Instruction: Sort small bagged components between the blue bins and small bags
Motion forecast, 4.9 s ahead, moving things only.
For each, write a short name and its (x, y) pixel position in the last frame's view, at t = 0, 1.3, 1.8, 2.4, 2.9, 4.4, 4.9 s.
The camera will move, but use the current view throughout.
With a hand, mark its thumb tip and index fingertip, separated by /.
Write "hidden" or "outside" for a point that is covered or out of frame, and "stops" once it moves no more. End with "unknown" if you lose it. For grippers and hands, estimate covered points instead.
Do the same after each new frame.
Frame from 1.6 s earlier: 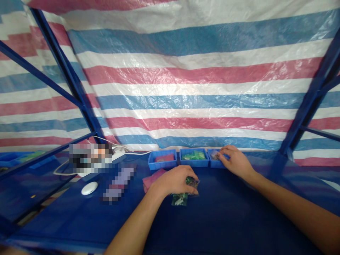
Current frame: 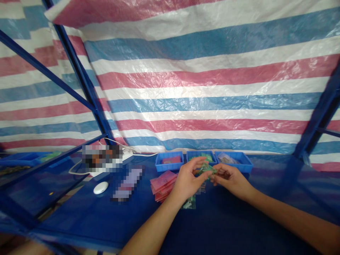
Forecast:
left hand: (211, 173)/(207, 159) (215, 179)/(213, 164) (209, 172)/(208, 163) (215, 178)/(213, 165) (209, 172)/(209, 165) stops
right hand: (211, 177)/(211, 174) (214, 179)/(212, 169) (215, 174)/(215, 163) (216, 171)/(219, 166) (215, 175)/(215, 163) (215, 174)/(216, 170) (217, 170)/(219, 168)

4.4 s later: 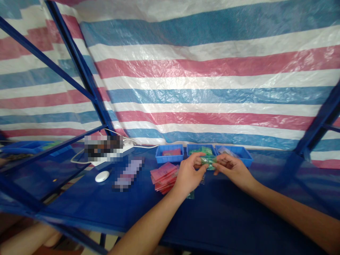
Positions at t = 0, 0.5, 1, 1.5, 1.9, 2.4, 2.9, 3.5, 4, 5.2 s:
left hand: (209, 166)/(207, 156) (208, 165)/(207, 155) (208, 166)/(209, 159) (209, 167)/(208, 155) (214, 171)/(212, 159) (210, 167)/(210, 156) (216, 173)/(213, 159) (209, 166)/(208, 156) (214, 168)/(212, 156) (209, 166)/(212, 157)
right hand: (215, 166)/(216, 162) (217, 163)/(219, 160) (215, 168)/(214, 160) (216, 166)/(217, 163) (213, 175)/(211, 164) (214, 173)/(213, 164) (215, 173)/(213, 164) (215, 167)/(216, 163) (216, 173)/(211, 161) (215, 167)/(213, 159)

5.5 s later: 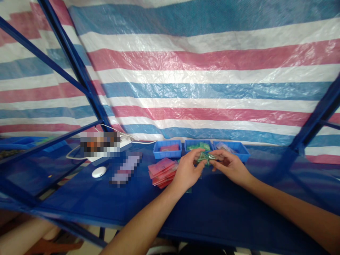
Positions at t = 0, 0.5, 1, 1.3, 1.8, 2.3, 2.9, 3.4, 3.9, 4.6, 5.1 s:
small green bag of components: (206, 157) (207, 157) (203, 154) (202, 151) (203, 146) stops
small clear bag of components: hidden hidden hidden hidden hidden hidden (201, 172) (208, 164) (208, 163) (211, 167) (213, 169)
left hand: (206, 162)/(206, 151) (212, 166)/(210, 154) (207, 159)/(206, 149) (202, 157)/(197, 143) (204, 163)/(206, 160) (202, 175)/(205, 171) (201, 173)/(210, 171) (206, 162)/(211, 159) (207, 165)/(207, 159) (209, 172)/(210, 161) (210, 174)/(214, 164)
right hand: (212, 164)/(210, 156) (214, 161)/(213, 156) (214, 164)/(210, 163) (215, 159)/(210, 154) (212, 160)/(209, 145) (209, 165)/(207, 150) (211, 161)/(208, 156) (210, 166)/(210, 162) (212, 162)/(211, 160) (210, 173)/(213, 169) (212, 175)/(215, 171)

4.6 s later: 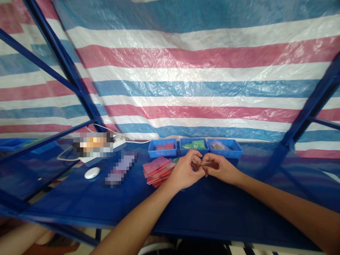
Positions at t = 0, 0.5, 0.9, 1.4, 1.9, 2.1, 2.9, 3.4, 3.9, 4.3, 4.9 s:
small clear bag of components: (204, 165) (206, 166) (205, 165) (202, 159) (202, 157) (200, 155) (203, 157) (228, 144) hidden hidden hidden
small red bag of components: (156, 165) (156, 165) (156, 165) (156, 165) (156, 165) (156, 165) (156, 165) (156, 165) (156, 165) (164, 160) (163, 157)
left hand: (202, 170)/(203, 159) (203, 172)/(207, 162) (203, 169)/(207, 160) (198, 161)/(203, 161) (198, 157)/(201, 154) (199, 158)/(197, 152) (196, 158)/(203, 157) (198, 158)/(201, 156) (208, 168)/(211, 166) (173, 159)/(172, 160) (168, 156)/(168, 159)
right hand: (203, 170)/(206, 167) (205, 173)/(208, 169) (204, 169)/(209, 168) (206, 163)/(206, 161) (207, 158)/(203, 155) (206, 158)/(205, 156) (210, 155)/(204, 155) (224, 142)/(223, 140) (215, 155)/(212, 155) (211, 160)/(209, 163) (210, 161)/(208, 163)

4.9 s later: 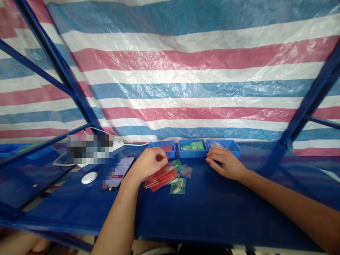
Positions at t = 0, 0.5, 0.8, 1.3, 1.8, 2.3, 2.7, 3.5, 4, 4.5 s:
small red bag of components: (161, 160) (194, 166) (197, 159) (196, 163) (199, 163) (199, 163) (200, 159) (204, 158) (201, 162) (202, 159)
left hand: (166, 159)/(166, 162) (200, 167)/(202, 167) (199, 166)/(199, 157) (200, 164)/(198, 150) (197, 162)/(196, 148) (196, 162)/(197, 149) (196, 163)/(195, 147) (206, 172)/(204, 161) (198, 162)/(201, 158) (206, 170)/(205, 157)
right hand: (208, 163)/(206, 165) (205, 173)/(201, 167) (207, 163)/(205, 163) (205, 168)/(202, 163) (206, 164)/(202, 159) (206, 163)/(204, 161) (205, 163)/(203, 162) (205, 167)/(204, 162) (205, 163)/(207, 155) (207, 160)/(207, 161)

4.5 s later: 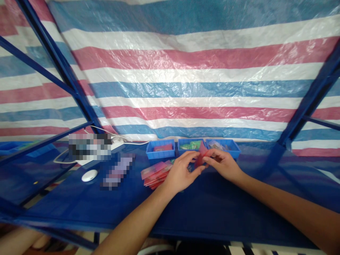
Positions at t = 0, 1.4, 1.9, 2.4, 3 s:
small red bag of components: (201, 157) (198, 160) (196, 156) (163, 139) (165, 147)
left hand: (205, 168)/(204, 156) (193, 157)/(195, 150) (191, 156)/(197, 151) (168, 146)/(160, 135) (168, 151)/(162, 148)
right hand: (206, 159)/(206, 160) (211, 152)/(205, 156) (212, 150)/(203, 150) stops

